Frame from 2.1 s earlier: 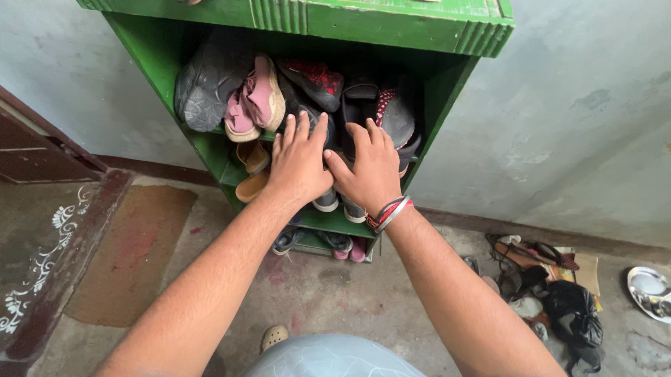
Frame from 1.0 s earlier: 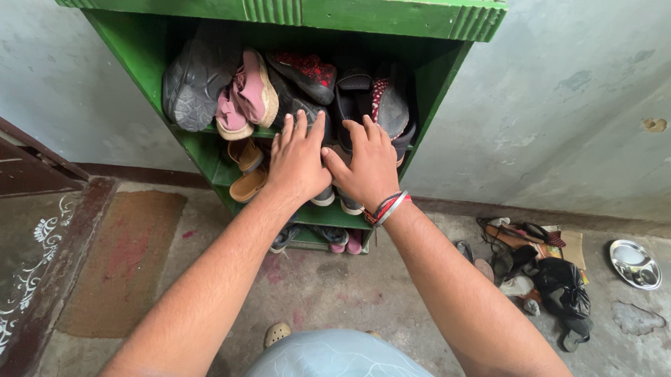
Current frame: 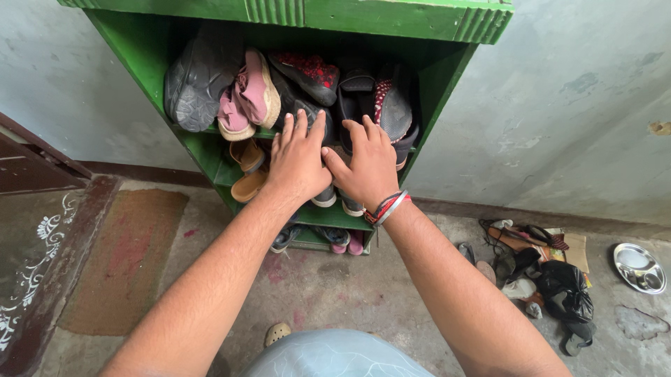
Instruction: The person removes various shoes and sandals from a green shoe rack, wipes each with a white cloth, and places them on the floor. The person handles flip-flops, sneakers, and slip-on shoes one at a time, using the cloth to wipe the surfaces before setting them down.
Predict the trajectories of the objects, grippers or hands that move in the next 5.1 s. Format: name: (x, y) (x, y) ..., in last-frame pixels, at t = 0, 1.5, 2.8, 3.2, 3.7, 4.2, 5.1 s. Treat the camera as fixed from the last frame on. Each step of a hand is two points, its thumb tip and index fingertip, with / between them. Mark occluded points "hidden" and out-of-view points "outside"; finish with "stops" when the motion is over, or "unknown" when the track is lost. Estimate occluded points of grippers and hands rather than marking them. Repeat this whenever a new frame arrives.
white cloth: hidden outside outside outside outside (283, 35) (292, 75)
left hand: (321, 157)/(318, 111) (345, 58)/outside outside outside outside (290, 20)/(301, 15) outside
right hand: (326, 153)/(348, 120) outside outside outside outside (262, 73)/outside (291, 57)/(303, 42)

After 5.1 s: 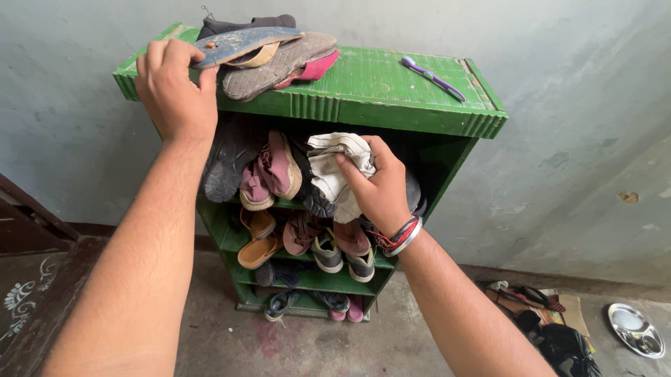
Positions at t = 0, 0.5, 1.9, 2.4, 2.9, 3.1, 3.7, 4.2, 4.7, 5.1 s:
white cloth: (338, 170) (334, 172) (417, 278) (460, 357) (447, 368) (441, 361) (442, 348) (439, 342) (435, 323) (461, 334)
orange flip-flop with blue sole: (243, 45) (255, 28) (405, 227) (445, 300) (425, 320) (420, 319) (424, 316) (418, 319) (412, 304) (403, 297)
left hand: (209, 74)/(196, 61) (218, 63)/(211, 60) (410, 201)/(403, 191) (439, 282)/(438, 255) (432, 332)/(417, 323) (422, 329)/(410, 322) (423, 334)/(413, 342) (418, 338)/(421, 345) (414, 317)/(414, 321) (420, 319)/(413, 322)
right hand: (339, 157)/(347, 145) (336, 162)/(344, 149) (430, 261)/(431, 257) (469, 339)/(466, 339) (450, 352)/(447, 355) (446, 349)/(443, 352) (445, 339)/(442, 342) (440, 337)/(437, 340) (434, 318)/(432, 322) (458, 329)/(461, 325)

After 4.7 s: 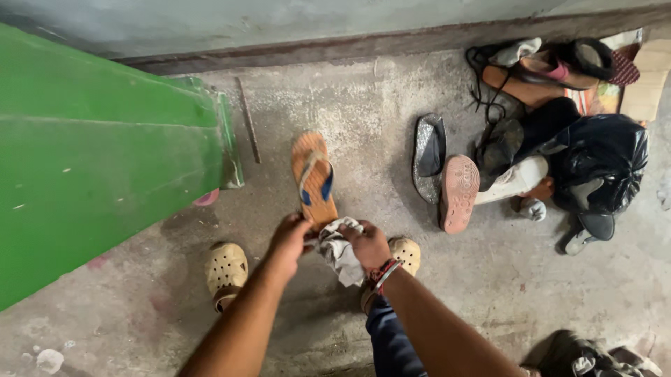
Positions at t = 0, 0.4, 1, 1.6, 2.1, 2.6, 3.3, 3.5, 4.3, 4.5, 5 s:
white cloth: (341, 249) (397, 235) (396, 233) (395, 231) (383, 192) (368, 204) (371, 224) (368, 221) (337, 296) (324, 363) outside
orange flip-flop with blue sole: (313, 181) (296, 168) stops
pink flip-flop: (459, 194) (459, 194) (450, 212) (378, 253) (344, 212) (328, 136) (349, 181) (347, 175) stops
left hand: (310, 220)/(313, 221) (324, 219)/(315, 214) (349, 219)/(343, 216) (366, 233)/(365, 206) (345, 197)/(342, 186) (337, 147)/(338, 146) (346, 171)/(353, 180) (336, 179)/(343, 186) (329, 281)/(339, 276) (325, 355)/(326, 329) outside
right hand: (343, 227)/(343, 228) (397, 219)/(406, 202) (442, 180)/(433, 154) (410, 217)/(392, 212) (397, 171)/(369, 168) (356, 184)/(373, 154) (360, 188)/(370, 191) (362, 186)/(372, 188) (354, 294)/(345, 272) outside/(320, 347) outside

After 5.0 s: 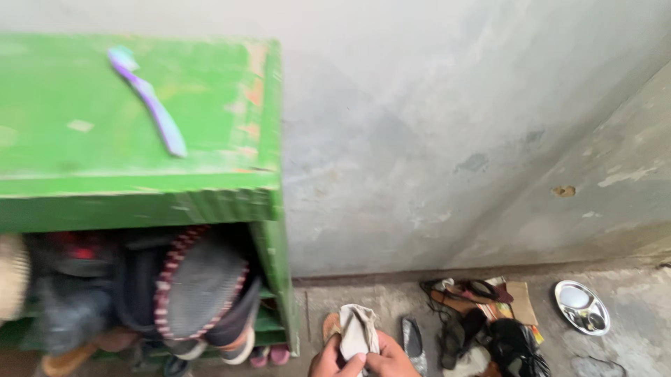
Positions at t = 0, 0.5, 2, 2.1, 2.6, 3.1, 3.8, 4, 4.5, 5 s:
white cloth: (358, 333) outside outside outside outside outside outside outside outside outside
magenta-strap sandal with tan footbed: hidden outside outside outside outside outside (343, 346) (371, 359) outside (380, 351)
left hand: (358, 356)/(351, 327) outside unknown
right hand: (361, 355)/(349, 338) (355, 369)/(347, 348) outside outside outside outside outside outside outside (392, 346)/(387, 363)

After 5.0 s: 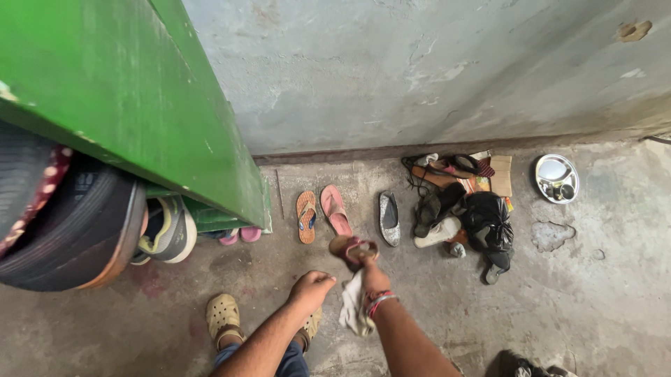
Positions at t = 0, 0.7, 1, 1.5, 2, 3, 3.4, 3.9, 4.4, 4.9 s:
white cloth: (354, 304) (339, 306) (310, 332) outside outside (166, 307) (160, 265) (128, 301) outside outside
magenta-strap sandal with tan footbed: (353, 250) (364, 204) stops
pink flip-flop with perforated strap: (99, 217) (99, 217) (99, 217) (99, 217) (99, 217) (99, 217) (110, 221) (54, 257) outside outside
left hand: (334, 279)/(332, 282) (339, 280)/(334, 277) (313, 311)/(301, 304) outside outside outside outside outside (11, 362)/(25, 344) outside/(10, 341)
right hand: (365, 253)/(359, 269) (358, 261)/(345, 266) (331, 273)/(321, 273) (168, 323)/(171, 322) outside (153, 271)/(187, 272) (165, 228)/(178, 234) (136, 269)/(146, 271) (105, 350)/(107, 351) outside

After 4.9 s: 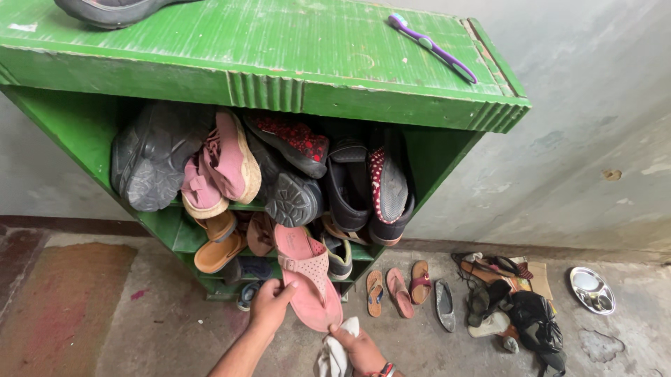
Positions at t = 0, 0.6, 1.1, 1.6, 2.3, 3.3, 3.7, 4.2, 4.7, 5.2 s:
white cloth: (334, 353) (374, 313) (424, 337) (458, 358) (463, 317) (418, 329) (378, 316) (354, 316) (346, 313) (345, 323)
pink flip-flop with perforated strap: (307, 275) (319, 313) (361, 329) (406, 333) (465, 310) stops
left hand: (295, 284)/(289, 289) (305, 312)/(299, 302) (362, 307)/(364, 297) (420, 314)/(420, 295) (425, 317)/(418, 303) (417, 313)/(410, 305) (370, 296)/(359, 295) (294, 289)/(289, 291) (253, 259)/(252, 264) (215, 236)/(226, 241)
right hand: (333, 326)/(331, 331) (364, 301)/(369, 281) (413, 322)/(415, 322) (458, 333)/(450, 338) (473, 295)/(470, 309) (421, 304)/(412, 308) (382, 296)/(374, 293) (356, 307)/(346, 288) (348, 276)/(346, 282) (348, 287)/(351, 280)

